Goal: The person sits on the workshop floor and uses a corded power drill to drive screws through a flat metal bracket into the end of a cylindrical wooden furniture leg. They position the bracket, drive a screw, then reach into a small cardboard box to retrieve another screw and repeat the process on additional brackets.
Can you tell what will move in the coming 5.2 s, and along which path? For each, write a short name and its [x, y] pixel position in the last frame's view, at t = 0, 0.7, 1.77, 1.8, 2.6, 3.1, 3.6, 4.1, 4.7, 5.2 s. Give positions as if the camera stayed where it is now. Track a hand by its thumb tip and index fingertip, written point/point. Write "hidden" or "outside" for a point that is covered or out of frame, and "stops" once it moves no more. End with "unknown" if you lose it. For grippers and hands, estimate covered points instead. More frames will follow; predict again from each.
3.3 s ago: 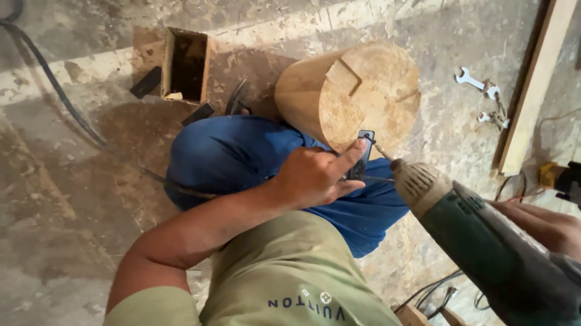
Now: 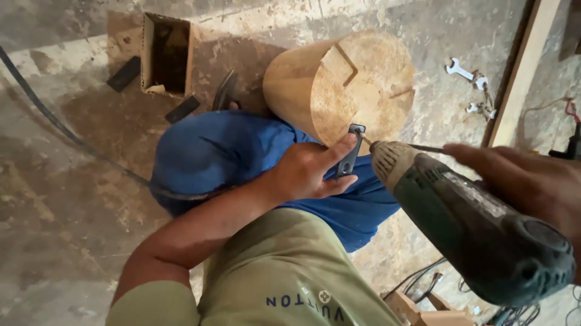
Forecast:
green corded power drill: [468, 222] [472, 219] [470, 227] [470, 227] [471, 232] [460, 233] [467, 235] [477, 237] [473, 246] [476, 236]
right hand: [468, 207]/[459, 137] [473, 199]/[457, 152] [466, 231]/[456, 162] [466, 230]/[456, 163] [467, 239]/[461, 175] [457, 236]/[457, 171] [470, 235]/[466, 180] [478, 229]/[475, 180] [481, 253]/[469, 186] [481, 246]/[472, 195]

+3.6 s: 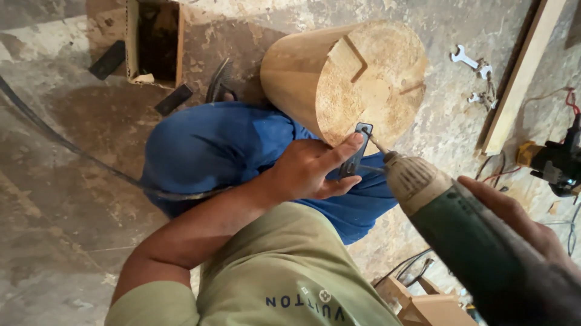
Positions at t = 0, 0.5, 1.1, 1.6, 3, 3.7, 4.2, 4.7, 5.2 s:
green corded power drill: [468, 240] [476, 240] [471, 249] [474, 239] [467, 236] [465, 237] [466, 231] [467, 224] [468, 216]
flat black metal bracket: [356, 150] [354, 151] [356, 151] [355, 150] [351, 151] [352, 151] [354, 153] [351, 155] [347, 159]
dark metal screw: [366, 132] [363, 131] [366, 135] [362, 132] [363, 136] [362, 136] [362, 140] [362, 144] [361, 149]
right hand: [471, 240]/[468, 184] [477, 233]/[476, 184] [479, 256]/[469, 190] [479, 249]/[471, 199] [469, 243]/[459, 197] [469, 239]/[459, 203] unknown

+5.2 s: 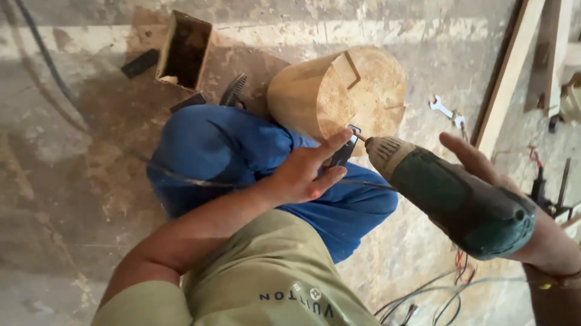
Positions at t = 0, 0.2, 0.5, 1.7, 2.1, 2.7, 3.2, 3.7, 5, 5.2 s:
green corded power drill: [445, 195] [441, 203] [439, 202] [387, 219] [374, 217] [394, 222] stops
flat black metal bracket: [343, 149] [344, 149] [339, 148] [333, 169] [348, 142] [352, 142] [355, 145] [365, 149] [356, 173] [356, 173]
left hand: [341, 173]/[348, 129] [341, 162]/[346, 124] [336, 156]/[340, 120] [326, 185]/[325, 145] [342, 151]/[328, 110] [346, 147]/[331, 104] [345, 151]/[333, 110] [284, 149]/[280, 135] unknown
right hand: [448, 226]/[440, 173] [425, 227]/[422, 179] [416, 226]/[444, 161] [386, 214]/[376, 206] [365, 215]/[358, 217] [371, 196]/[397, 171] [340, 179]/[356, 150] [348, 173]/[373, 147] unknown

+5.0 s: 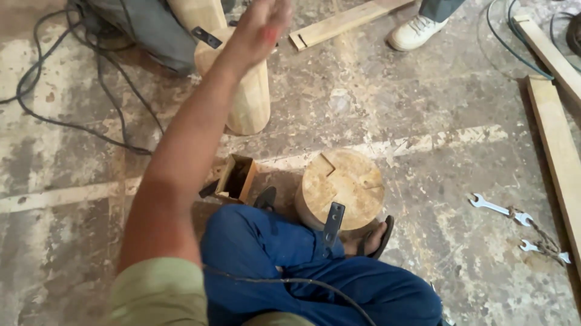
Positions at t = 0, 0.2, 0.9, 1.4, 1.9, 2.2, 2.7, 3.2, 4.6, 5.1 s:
green corded power drill: [445, 317] [445, 317] outside outside outside outside outside outside outside outside
left hand: [284, 10]/[284, 15] [301, 2]/[290, 5] [304, 131]/[303, 125] [343, 205]/[348, 171] [342, 210]/[359, 172] [343, 211]/[358, 172] [343, 203]/[349, 163] [245, 185]/[246, 182] [243, 179]/[241, 182] [243, 186]/[243, 182]

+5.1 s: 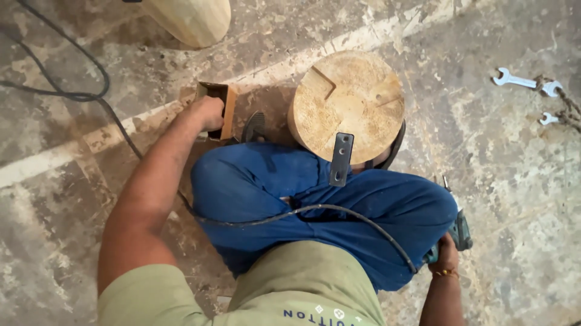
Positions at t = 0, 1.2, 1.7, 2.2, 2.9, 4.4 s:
green corded power drill: [459, 231] [520, 201] hidden hidden [433, 239] [471, 251]
dark metal screw: hidden [211, 120] [228, 149] [248, 160] [284, 179] [348, 173]
left hand: [221, 121]/[219, 116] [211, 124]/[219, 118] [231, 152]/[241, 147] [248, 163]/[263, 154] [268, 157]/[286, 134] [288, 185]/[297, 168]
right hand: [442, 228]/[432, 225] [474, 234]/[461, 221] unknown

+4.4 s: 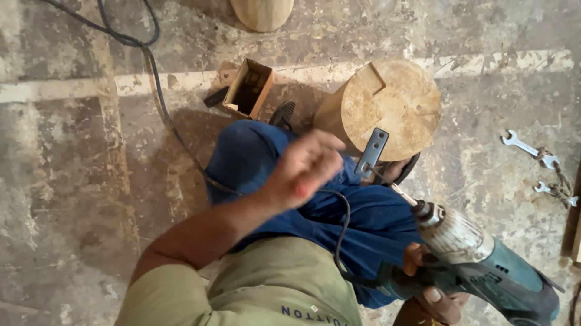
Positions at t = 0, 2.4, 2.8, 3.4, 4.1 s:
green corded power drill: [486, 272] hidden hidden [549, 287] [530, 279]
flat black metal bracket: [371, 152] [388, 158] [392, 159] [371, 153] [372, 158]
dark metal screw: [379, 175] [403, 151] [409, 156] [457, 189] [414, 179]
left hand: [335, 162]/[342, 152] [397, 149]/[404, 151] [391, 155]/[403, 153] [359, 187]/[375, 129] [362, 189]/[363, 165]

